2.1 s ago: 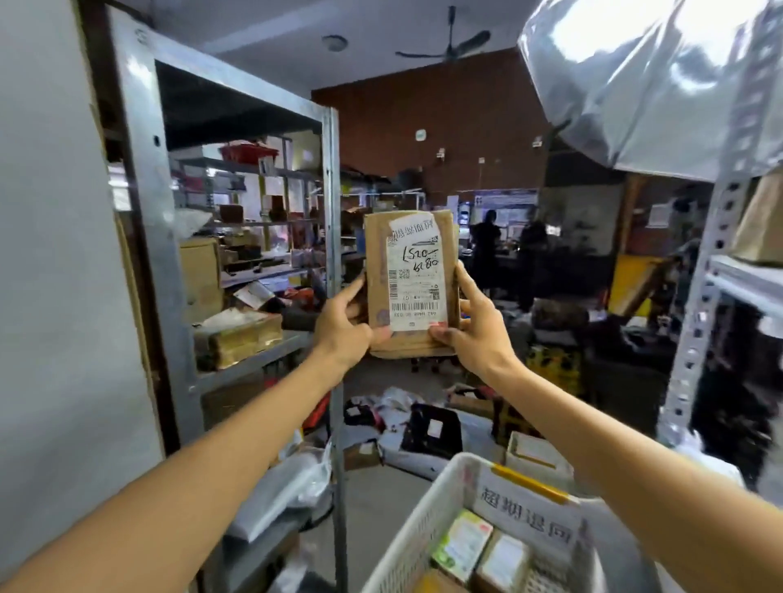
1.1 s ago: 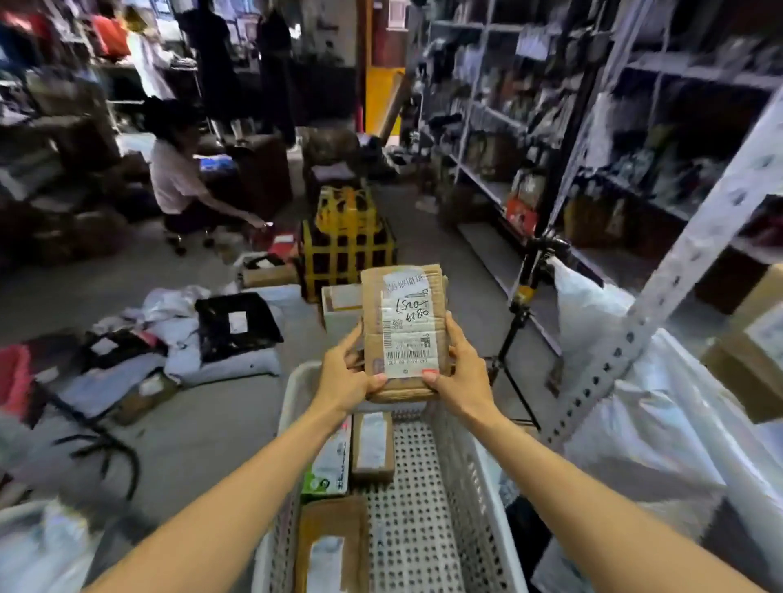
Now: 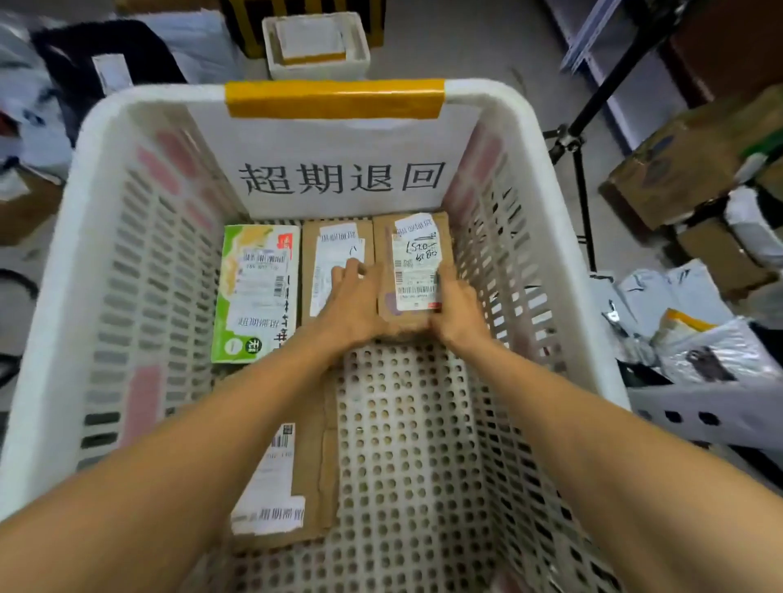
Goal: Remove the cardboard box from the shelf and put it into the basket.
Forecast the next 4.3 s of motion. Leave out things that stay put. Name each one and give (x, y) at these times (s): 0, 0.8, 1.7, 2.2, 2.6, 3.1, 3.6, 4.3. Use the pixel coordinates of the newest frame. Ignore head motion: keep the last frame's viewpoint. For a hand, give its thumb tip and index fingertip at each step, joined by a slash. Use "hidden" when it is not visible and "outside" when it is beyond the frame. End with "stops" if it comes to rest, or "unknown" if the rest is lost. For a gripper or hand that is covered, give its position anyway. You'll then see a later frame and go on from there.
small cardboard box with handwritten label: (414, 271) (424, 283) (424, 283) hidden hidden hidden hidden hidden

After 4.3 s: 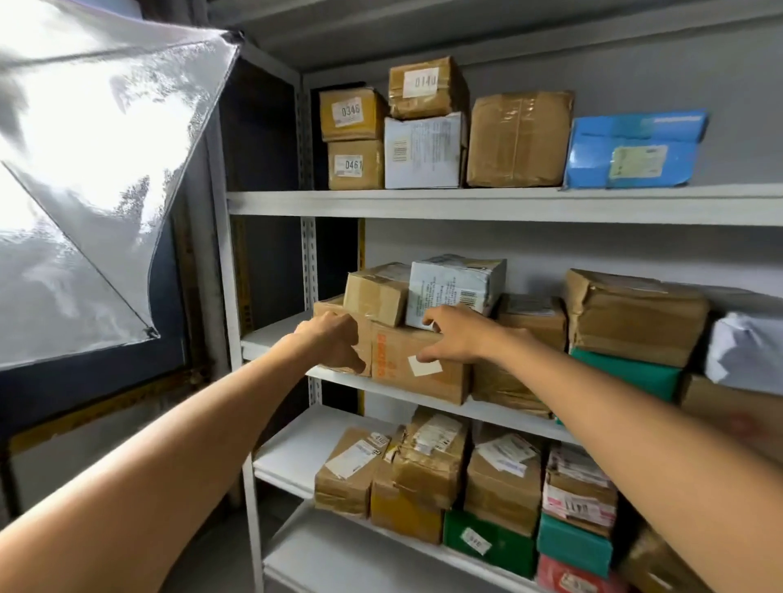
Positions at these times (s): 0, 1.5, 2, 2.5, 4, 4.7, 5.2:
left hand: (365, 367)/(359, 341) (346, 301)/(343, 286) (351, 272)/(347, 296) (350, 329)/(342, 287) unknown
right hand: (414, 357)/(423, 323) (383, 317)/(400, 307) (376, 282)/(394, 296) (372, 337)/(402, 290) unknown

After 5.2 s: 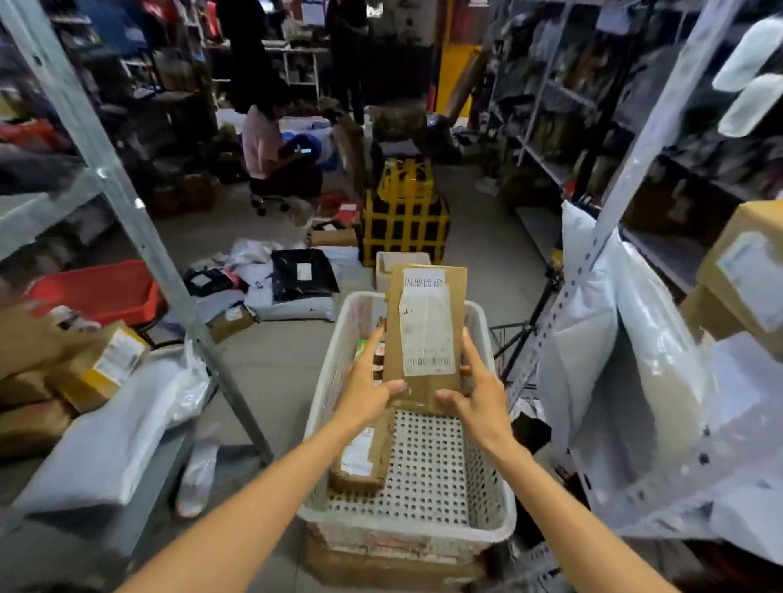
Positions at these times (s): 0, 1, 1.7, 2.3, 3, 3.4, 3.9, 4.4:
narrow cardboard box with long white label: (426, 336) (428, 459) (415, 448) (413, 450) (413, 450) hidden hidden hidden
left hand: (405, 381)/(386, 321) (410, 458)/(402, 435) (389, 451)/(394, 429) (394, 375)/(399, 363) (497, 469)/(513, 444) outside unknown
right hand: (443, 394)/(460, 326) (435, 469)/(441, 437) (418, 457)/(430, 437) (407, 383)/(425, 366) (519, 503)/(554, 483) unknown

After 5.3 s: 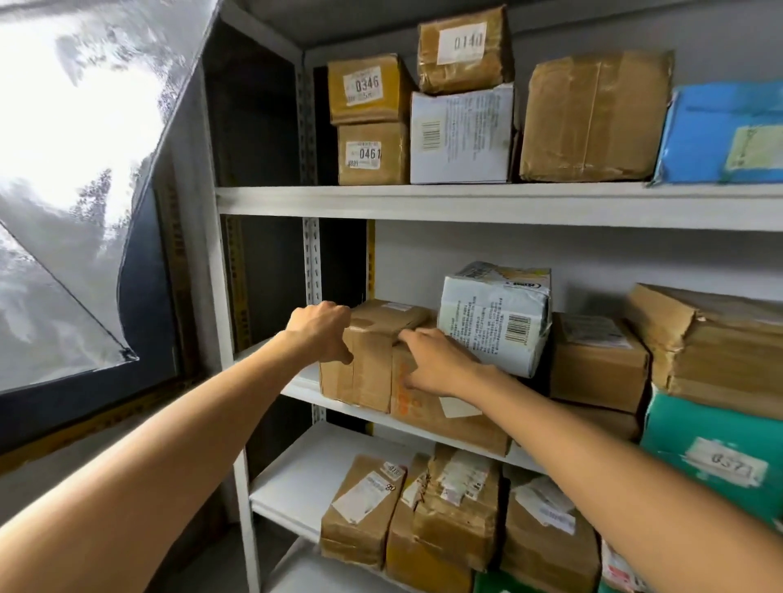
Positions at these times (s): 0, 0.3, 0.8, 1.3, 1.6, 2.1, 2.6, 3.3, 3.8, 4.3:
square cardboard box with small white sticker: (371, 355) (362, 351) (346, 347) (328, 343) (318, 356) (327, 462) outside hidden hidden hidden
left hand: (354, 354)/(349, 319) (341, 316)/(340, 301) (333, 326)/(317, 330) (310, 373)/(299, 346) (299, 395)/(277, 349) (299, 521)/(274, 446) outside unknown
right hand: (401, 379)/(398, 338) (390, 355)/(394, 341) (340, 319)/(368, 310) (327, 372)/(362, 316) (314, 402)/(356, 332) (338, 516)/(376, 438) outside unknown

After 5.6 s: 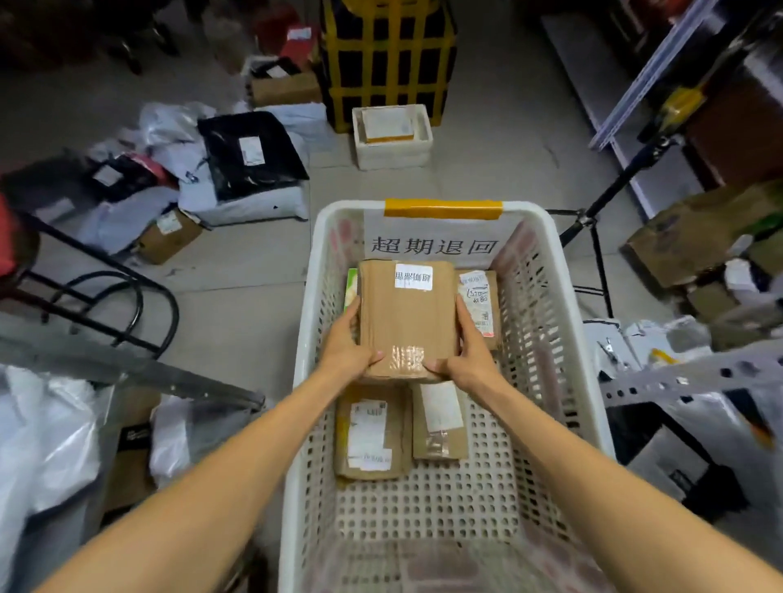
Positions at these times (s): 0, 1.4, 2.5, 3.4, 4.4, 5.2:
square cardboard box with small white sticker: (409, 319) (380, 368) hidden hidden hidden hidden
left hand: (383, 354)/(356, 296) (361, 210)/(369, 164) unknown
right hand: (426, 367)/(455, 297) (444, 273)/(458, 206) unknown

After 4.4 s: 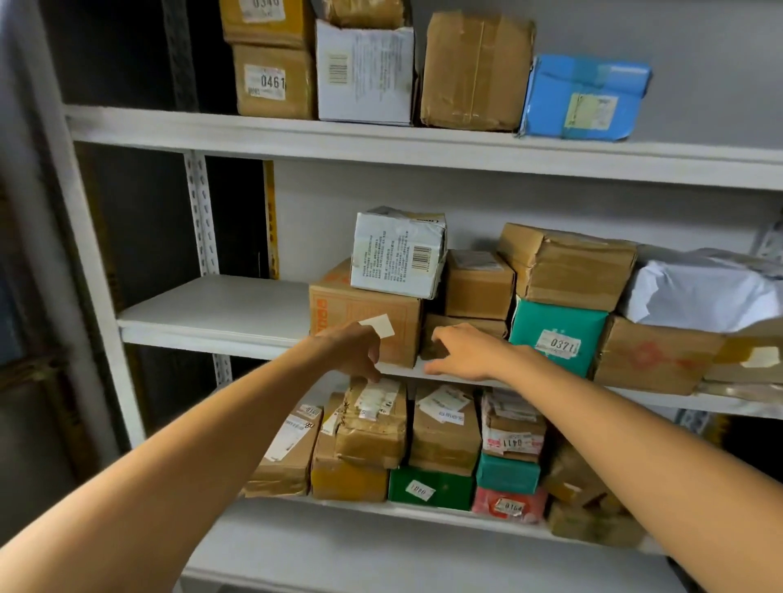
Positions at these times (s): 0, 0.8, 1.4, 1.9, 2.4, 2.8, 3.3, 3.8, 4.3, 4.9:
white printed toast box: (399, 252) (400, 250) (399, 253) (393, 246) (393, 256) (395, 260) (372, 226) (413, 216) (346, 224) (272, 248)
left hand: (379, 378)/(376, 360) (364, 285)/(358, 268) (380, 203)/(382, 238) (369, 231)/(366, 242) (374, 242)/(370, 255) (368, 279)/(367, 272) (370, 296)/(347, 244) (386, 266)/(344, 179) (248, 190)/(336, 207) (226, 233)/(245, 215)
right hand: (420, 368)/(431, 338) (425, 288)/(436, 285) (417, 213)/(441, 225) (403, 231)/(427, 238) (399, 271)/(444, 241) (389, 275)/(433, 248) (399, 278)/(435, 198) (423, 243)/(426, 220) (369, 264)/(390, 175) (294, 276)/(314, 211)

